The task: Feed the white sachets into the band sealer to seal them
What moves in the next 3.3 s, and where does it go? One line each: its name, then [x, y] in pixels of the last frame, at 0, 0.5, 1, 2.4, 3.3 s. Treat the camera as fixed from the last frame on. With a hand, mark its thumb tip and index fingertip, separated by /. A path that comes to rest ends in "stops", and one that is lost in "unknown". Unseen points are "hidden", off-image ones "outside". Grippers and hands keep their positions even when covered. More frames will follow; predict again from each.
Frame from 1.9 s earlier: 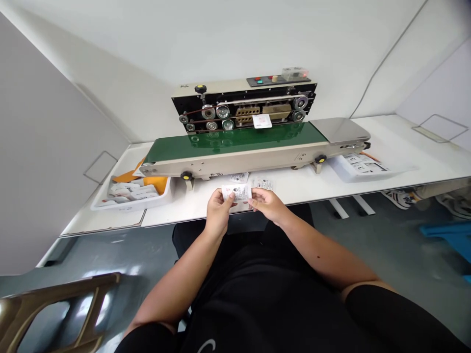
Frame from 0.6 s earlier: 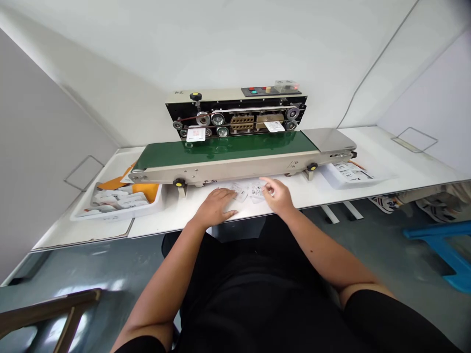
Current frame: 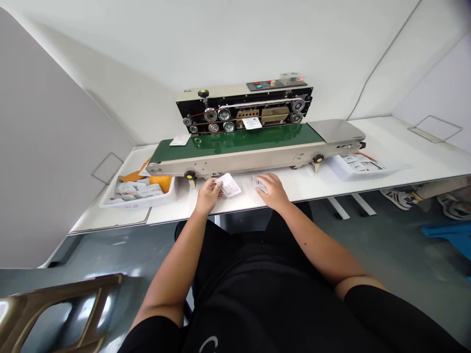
white sachet: [229, 184] [287, 125] [290, 118] stops
white sachet: [261, 184] [261, 184] [261, 184] [320, 111] [271, 121]
white sachet: hidden hidden hidden [236, 198] [235, 187]
left hand: [223, 182]/[223, 183] [229, 189]/[228, 184] [228, 188]/[229, 184] [240, 209]/[243, 195] [232, 191]/[227, 178]
right hand: [254, 189]/[251, 179] [294, 136]/[290, 131] unknown

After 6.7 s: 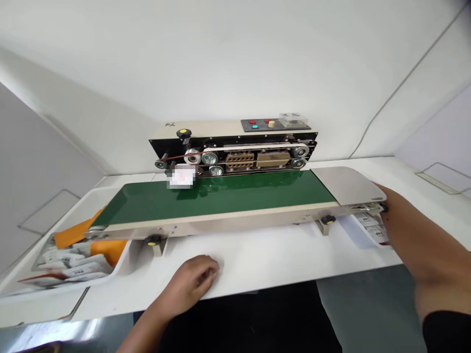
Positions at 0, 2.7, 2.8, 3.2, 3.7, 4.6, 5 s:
bunch of sachets: hidden [454, 164] [431, 178] [239, 320] [215, 336] [207, 346] [207, 346]
white sachet: hidden hidden hidden hidden hidden [203, 246] [254, 219]
left hand: [214, 272]/[217, 276] [219, 268]/[218, 267] [219, 269]/[219, 266] [208, 257]/[210, 252] [227, 273]/[226, 244] [196, 260]/[200, 250] [223, 295]/[230, 276]

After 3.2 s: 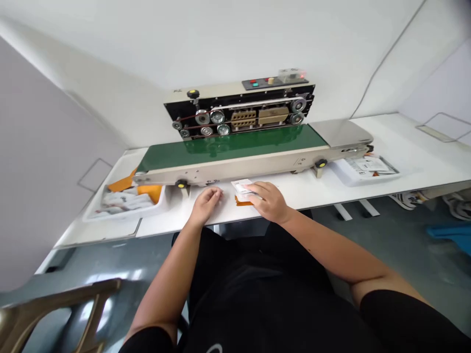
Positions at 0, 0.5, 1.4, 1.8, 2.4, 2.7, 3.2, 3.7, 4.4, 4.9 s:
bunch of sachets: [244, 191] [230, 218] [223, 213] stops
white sachet: hidden hidden [216, 185] [254, 158] [310, 118] [304, 117] [281, 122] stops
white sachet: hidden hidden [225, 208] [225, 208] [225, 208] [225, 208] [225, 210] [198, 201] [207, 216] hidden
left hand: [221, 192]/[222, 194] [236, 205]/[234, 188] [212, 194]/[214, 190] [234, 216]/[239, 204] [164, 211]/[158, 204] [159, 212]/[151, 207] [233, 223]/[232, 200] [197, 200]/[204, 197] [206, 205]/[205, 205] [233, 223]/[230, 197]
right hand: [249, 199]/[245, 200] [234, 223]/[227, 202] [231, 200]/[231, 196] [257, 162]/[260, 163] [311, 124]/[323, 121] [306, 122]/[316, 117] [246, 201]/[241, 184] [243, 201]/[239, 188] [222, 206]/[217, 204] unknown

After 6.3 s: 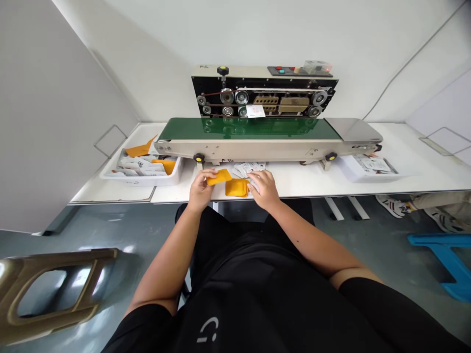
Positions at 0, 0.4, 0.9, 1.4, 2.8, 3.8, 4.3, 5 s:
orange sachet: [219, 176] [226, 179] [327, 114] [317, 109] stops
orange sachet: [236, 187] [236, 187] [236, 187] [237, 179] [234, 167] [343, 99] [338, 103] [313, 106]
left hand: [217, 178]/[215, 178] [221, 184]/[222, 184] [221, 184]/[221, 173] [230, 194]/[232, 177] [211, 178]/[205, 176] stops
right hand: [248, 185]/[244, 175] [232, 178]/[229, 168] [339, 107]/[349, 100] [340, 90]/[343, 88] [240, 169]/[240, 168] [351, 108]/[348, 107] [349, 108]/[343, 108] unknown

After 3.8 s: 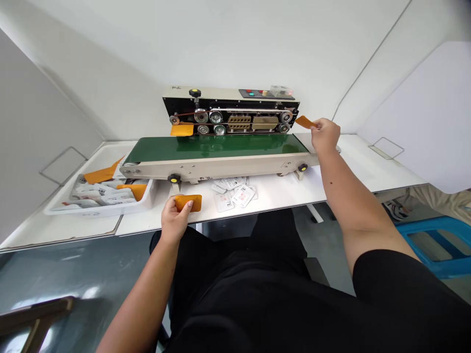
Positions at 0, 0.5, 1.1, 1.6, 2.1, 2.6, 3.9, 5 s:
orange sachet: [305, 122] [302, 124] [282, 127] [282, 127] [282, 127] [282, 127] [282, 127] hidden
orange sachet: [188, 203] [189, 203] [189, 201] [199, 200] [260, 153] [296, 124] [248, 131] [248, 131]
white sachet: hidden hidden hidden hidden hidden hidden [224, 211] [325, 118]
left hand: [192, 200]/[184, 198] [192, 201]/[184, 198] [188, 200]/[185, 196] [199, 204]/[192, 201] [203, 204]/[202, 199] [199, 202]/[198, 197] [221, 222]/[224, 203] [214, 215]/[214, 206]

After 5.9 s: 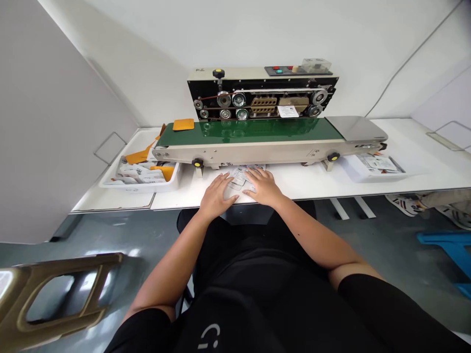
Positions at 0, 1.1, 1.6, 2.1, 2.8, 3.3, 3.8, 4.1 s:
white sachet: [233, 188] [212, 183] [344, 111] [317, 109] stops
white sachet: hidden [209, 191] [212, 183] [215, 186] [240, 169] [323, 107] [309, 108] [299, 109]
left hand: [239, 197]/[235, 179] [203, 186]/[198, 188] [201, 185]/[198, 187] [203, 182]/[203, 184] [225, 193]/[222, 189] [224, 194]/[223, 186] stops
right hand: [243, 192]/[242, 173] [212, 188]/[218, 187] [349, 107]/[358, 103] [333, 96]/[343, 86] [255, 169]/[255, 169] [333, 109]/[336, 106] unknown

